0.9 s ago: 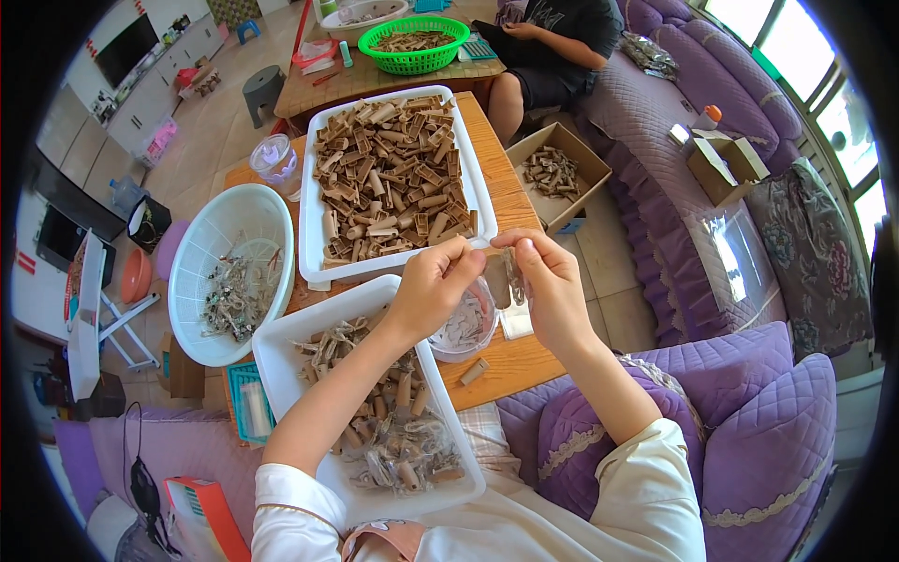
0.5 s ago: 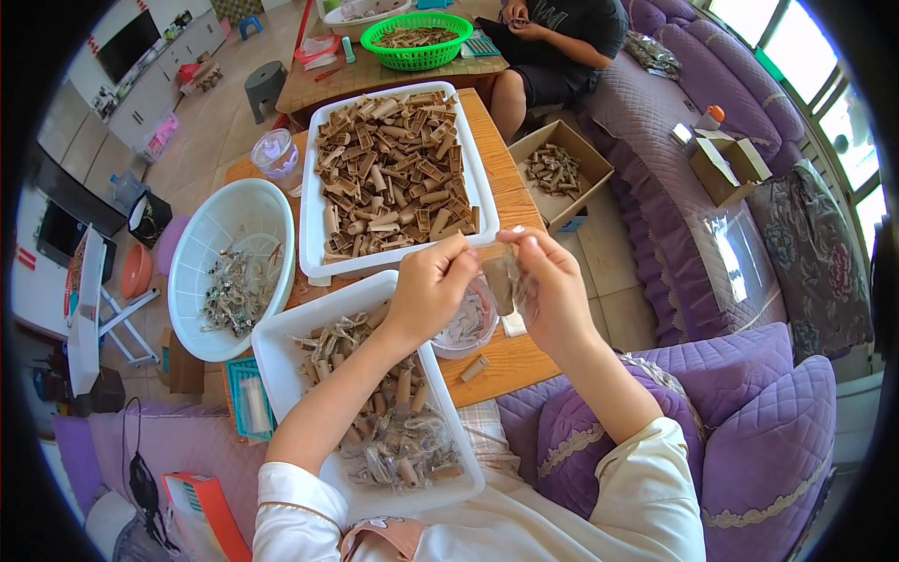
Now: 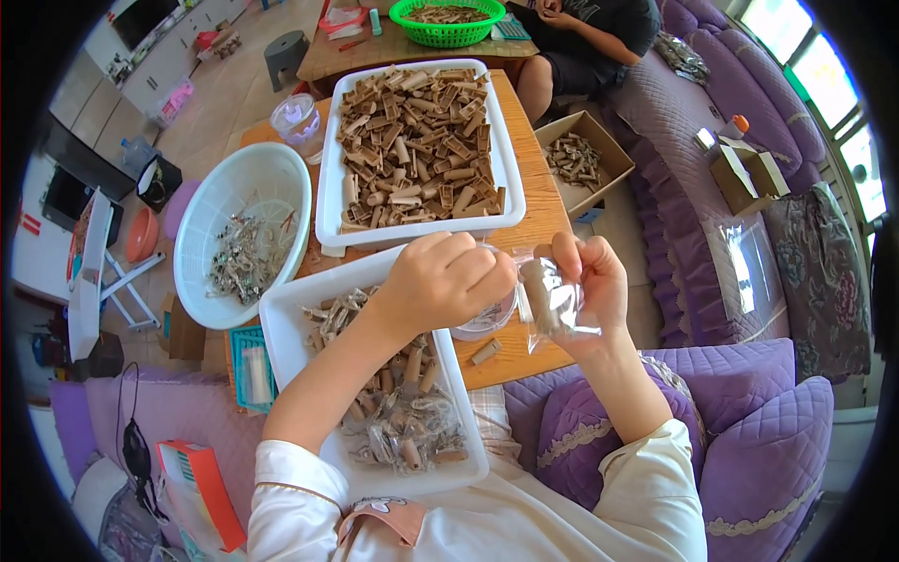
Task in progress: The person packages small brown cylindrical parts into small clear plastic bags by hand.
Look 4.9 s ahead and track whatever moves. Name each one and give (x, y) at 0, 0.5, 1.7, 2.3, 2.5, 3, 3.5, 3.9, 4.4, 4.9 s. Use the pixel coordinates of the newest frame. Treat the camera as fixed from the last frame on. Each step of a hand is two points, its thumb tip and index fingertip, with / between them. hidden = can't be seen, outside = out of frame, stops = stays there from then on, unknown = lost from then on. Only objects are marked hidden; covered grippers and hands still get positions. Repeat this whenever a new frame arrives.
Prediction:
brown cylindrical part with metal clip: hidden hidden (368, 349) (420, 361) (436, 364) (433, 355) (441, 352) (433, 365) (451, 376) (428, 380)
small clear plastic bag: hidden hidden hidden hidden hidden (260, 360) (258, 363) (304, 359) (411, 393) (412, 392)
left hand: (497, 262)/(492, 268) (253, 335)/(253, 335) (345, 350)/(356, 317) (407, 378)/(387, 351) (260, 358)/(250, 347) (260, 371)/(255, 366) (252, 366)/(244, 362) (293, 379)/(282, 360) (400, 413)/(391, 383) (415, 412)/(412, 375)
right hand: (574, 227)/(576, 263) (423, 412)/(452, 405) (445, 337)/(405, 319) (441, 346)/(417, 322) (435, 344)/(414, 325) (432, 333)/(412, 324) (434, 328)/(416, 316) (436, 340)/(429, 335) (438, 369)/(433, 362) (438, 373)/(423, 364)

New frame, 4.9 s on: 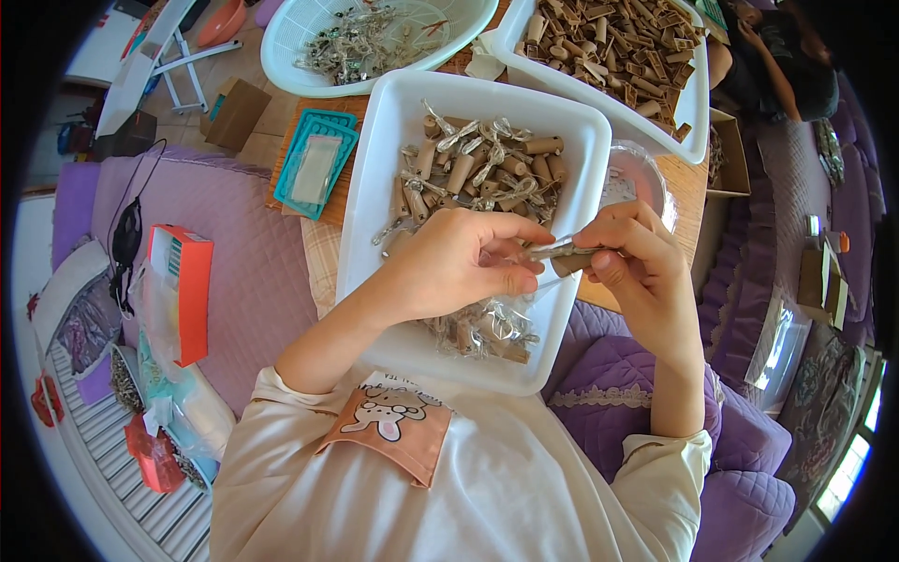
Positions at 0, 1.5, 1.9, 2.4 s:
brown cylindrical part with metal clip: (577, 261) (559, 260) (546, 239) (544, 244)
small clear plastic bag: (542, 266) (541, 257) (536, 236) (542, 238)
left hand: (529, 291)/(540, 246) (557, 283)/(563, 210) (560, 265)/(558, 175) (565, 269)/(568, 194)
right hand: (592, 259)/(585, 240) (581, 252)/(585, 233) (567, 266)/(585, 216) (553, 276)/(578, 214)

